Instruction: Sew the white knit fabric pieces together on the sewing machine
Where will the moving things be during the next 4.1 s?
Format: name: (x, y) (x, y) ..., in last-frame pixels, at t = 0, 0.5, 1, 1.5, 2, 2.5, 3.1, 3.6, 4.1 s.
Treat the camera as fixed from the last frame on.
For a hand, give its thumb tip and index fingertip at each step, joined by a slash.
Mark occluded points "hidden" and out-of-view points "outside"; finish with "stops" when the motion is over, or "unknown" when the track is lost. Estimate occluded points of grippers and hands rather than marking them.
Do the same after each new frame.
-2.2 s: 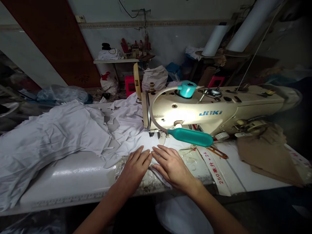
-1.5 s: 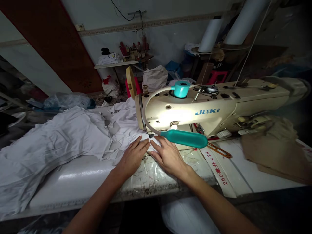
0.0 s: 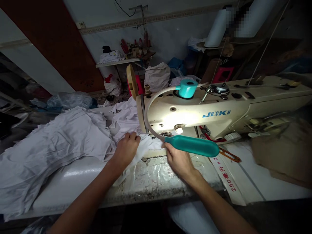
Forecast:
white knit garment piece: (134, 129) (132, 136) (133, 138) (133, 138) (133, 137) (133, 139) (134, 141) (134, 142) (129, 139)
orange thread snips: (229, 156) (229, 156) (229, 156) (229, 156) (229, 156) (229, 156) (229, 156) (229, 156) (221, 150)
left hand: (133, 142)/(138, 141) (145, 151)/(150, 145) (145, 154)/(152, 144) (146, 154)/(152, 144) (146, 152)/(152, 142) (147, 154)/(152, 144) (153, 164)/(158, 154) (153, 158)/(157, 148) (153, 157)/(156, 146)
right hand: (169, 148)/(162, 146) (168, 147)/(160, 143) (167, 145)/(160, 141) (170, 146)/(159, 141) (169, 146)/(160, 140) (168, 148)/(159, 141) (168, 160)/(161, 152) (165, 160)/(160, 149) (238, 153)/(232, 149)

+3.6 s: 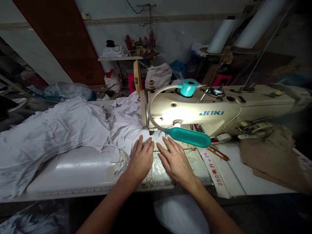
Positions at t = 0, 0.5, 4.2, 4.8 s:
orange thread snips: (218, 153) (213, 147) hidden (218, 154)
left hand: (149, 152)/(154, 143) (150, 151)/(153, 142) (136, 157)/(143, 152) (119, 168)/(124, 167)
right hand: (161, 154)/(157, 143) (227, 150)/(222, 147) unknown

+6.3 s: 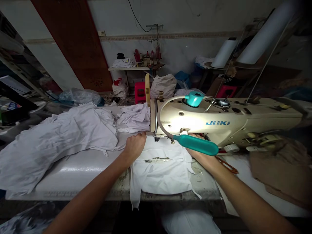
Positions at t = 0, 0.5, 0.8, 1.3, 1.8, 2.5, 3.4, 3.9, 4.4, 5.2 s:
white knit garment panel with slit: (161, 162) (160, 162) (159, 161) (146, 160) (149, 162) (156, 161) (157, 164) stops
small white knit fabric piece: hidden hidden hidden hidden hidden hidden (193, 229) (196, 230) (203, 230) (198, 226)
left hand: (144, 138)/(142, 136) (142, 136)/(142, 133) (147, 158)/(147, 154) (128, 160)/(122, 164) (130, 133)/(135, 133) (139, 163)/(136, 165) outside outside outside outside

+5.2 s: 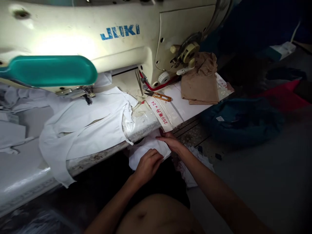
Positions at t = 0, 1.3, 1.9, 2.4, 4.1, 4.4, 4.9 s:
white knit garment panel with slit: (88, 125) (88, 125) (88, 125) (88, 125) (87, 140) (84, 139) (82, 141)
small white knit fabric piece: (150, 151) outside (56, 114) (50, 110) (57, 111) (58, 114) (52, 110)

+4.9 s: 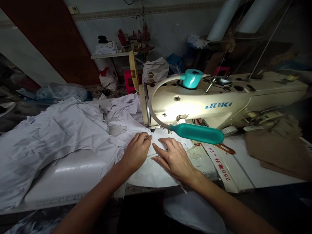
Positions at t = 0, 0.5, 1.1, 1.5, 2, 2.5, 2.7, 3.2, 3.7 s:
white knit garment panel with slit: (152, 166) (151, 162) (150, 160) (149, 161) (157, 159) (157, 159) (157, 158) (154, 160) (152, 159)
small white knit fabric piece: (136, 132) (130, 132) (128, 130) (127, 134) (131, 134) (128, 136) stops
left hand: (148, 144)/(153, 138) (146, 136)/(151, 130) (144, 134)/(150, 129) (145, 139)/(150, 134) (143, 146)/(152, 139) (145, 146)/(153, 139) (144, 146)/(153, 139) (144, 143)/(152, 137) (145, 142)/(152, 137)
right hand: (155, 157)/(153, 145) (155, 153)/(152, 141) (154, 150)/(152, 138) (154, 150)/(152, 138) (199, 146)/(195, 142) (238, 144)/(234, 131) (236, 146)/(236, 135) (164, 144)/(155, 136) (157, 147)/(155, 137)

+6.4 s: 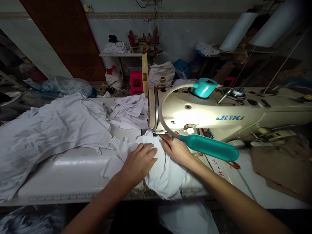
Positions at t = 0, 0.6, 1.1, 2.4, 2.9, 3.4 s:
white knit garment panel with slit: (158, 166) (160, 167) (161, 164) (162, 169) (166, 173) (162, 172)
small white knit fabric piece: (136, 146) (137, 148) (138, 146) (142, 156) (147, 157) (145, 157)
left hand: (154, 158)/(157, 150) (155, 162)/(159, 154) (154, 160)/(159, 153) (137, 178)/(152, 173) (130, 182)/(141, 184) (131, 182)/(143, 183)
right hand: (166, 143)/(161, 136) (165, 142)/(158, 136) (165, 141)/(160, 135) (158, 212)/(162, 211) (178, 163)/(175, 164) (168, 150)/(168, 152)

